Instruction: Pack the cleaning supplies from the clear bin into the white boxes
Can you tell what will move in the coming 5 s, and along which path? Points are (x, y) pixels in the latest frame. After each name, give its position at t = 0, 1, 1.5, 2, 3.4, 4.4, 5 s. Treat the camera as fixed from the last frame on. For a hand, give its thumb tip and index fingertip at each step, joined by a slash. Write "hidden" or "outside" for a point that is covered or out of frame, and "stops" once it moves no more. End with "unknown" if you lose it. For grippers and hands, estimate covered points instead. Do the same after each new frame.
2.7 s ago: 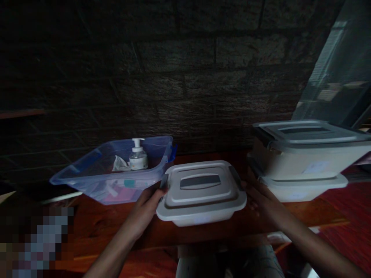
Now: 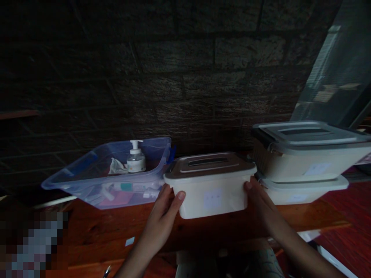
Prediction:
white plastic box: (211, 192) (213, 187) (211, 187) (211, 193) (204, 211) (200, 214) (201, 217)
gray box lid with handle: (209, 164) (210, 161) (209, 161) (208, 167) (203, 189) (200, 195) (200, 198)
left hand: (181, 192)/(183, 187) (184, 181)/(186, 176) (183, 180)/(186, 175) (182, 194)/(182, 186) (171, 188)/(171, 183) (162, 198)/(169, 198) unknown

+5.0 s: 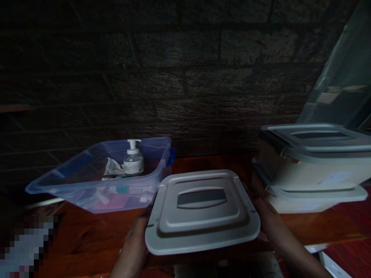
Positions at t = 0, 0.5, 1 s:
right hand: (248, 197)/(250, 216) (255, 199)/(255, 221) (243, 237)/(238, 197)

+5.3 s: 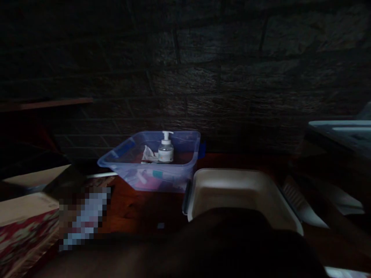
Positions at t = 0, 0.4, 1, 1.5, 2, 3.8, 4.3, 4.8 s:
white plastic box: (241, 197) (241, 197) (243, 205) (243, 203) (245, 207) (244, 198) (246, 198) (246, 202)

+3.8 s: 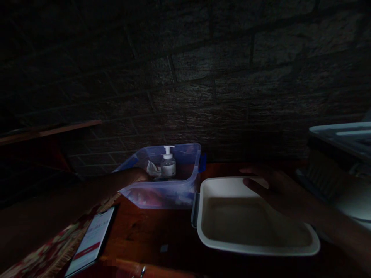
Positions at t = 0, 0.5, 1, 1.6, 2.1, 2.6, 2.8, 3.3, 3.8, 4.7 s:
white plastic box: (252, 216) (254, 216) (254, 221) (255, 222) (263, 239) stops
pink cleaning cloth: (150, 197) hidden hidden (168, 149) (247, 162) (241, 144) (238, 146) (239, 160) (227, 157) (224, 177)
right hand: (246, 180)/(241, 172) (248, 180)/(242, 171) (253, 180)/(246, 171) (254, 182)/(246, 173) (260, 161)/(255, 170) (237, 169)/(232, 150) (239, 167)/(234, 152) (271, 150)/(264, 158) (278, 162)/(274, 161) (262, 172)/(260, 150)

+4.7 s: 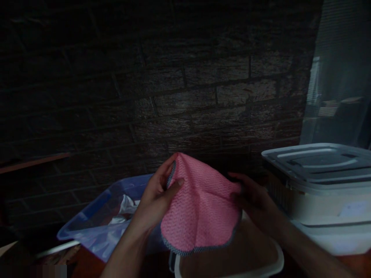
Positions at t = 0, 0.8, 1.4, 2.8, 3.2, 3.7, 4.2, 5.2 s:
pink cleaning cloth: (200, 205) (217, 223) (215, 214) (226, 220) (226, 222) (231, 221) (229, 217) (215, 200)
left hand: (185, 178)/(177, 156) (182, 201)/(182, 183) (173, 186)/(175, 181) (214, 173)/(216, 185) (212, 171)/(216, 180) (210, 168)/(210, 169) (198, 160)/(200, 163) (187, 157)/(188, 161)
right hand: (232, 195)/(230, 175) (243, 191)/(234, 176) (244, 180)/(238, 174) (221, 178)/(218, 182) (224, 179)/(225, 190) (225, 181)/(227, 194) (226, 182)/(230, 195) (241, 173)/(239, 180)

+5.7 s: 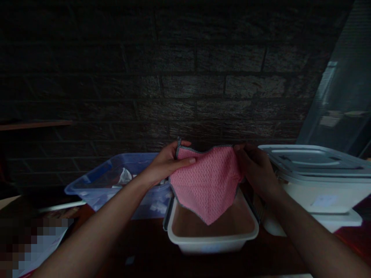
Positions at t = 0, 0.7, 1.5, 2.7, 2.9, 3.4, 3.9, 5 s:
pink cleaning cloth: (208, 181) (210, 185) (208, 181) (196, 186) (202, 180) (218, 189) (210, 181) (202, 188)
left hand: (195, 159)/(192, 145) (197, 163)/(198, 156) (182, 152)/(183, 155) (199, 150)/(200, 150) (202, 152)/(202, 151) (207, 187)/(207, 185) (196, 173)/(190, 184) (195, 166)/(197, 167)
right hand: (235, 147)/(234, 156) (226, 152)/(225, 160) (230, 149)/(228, 159) (212, 179)/(210, 183) (215, 165)/(217, 148) (219, 160)/(220, 166) (223, 160)/(229, 164) (219, 183)/(224, 190)

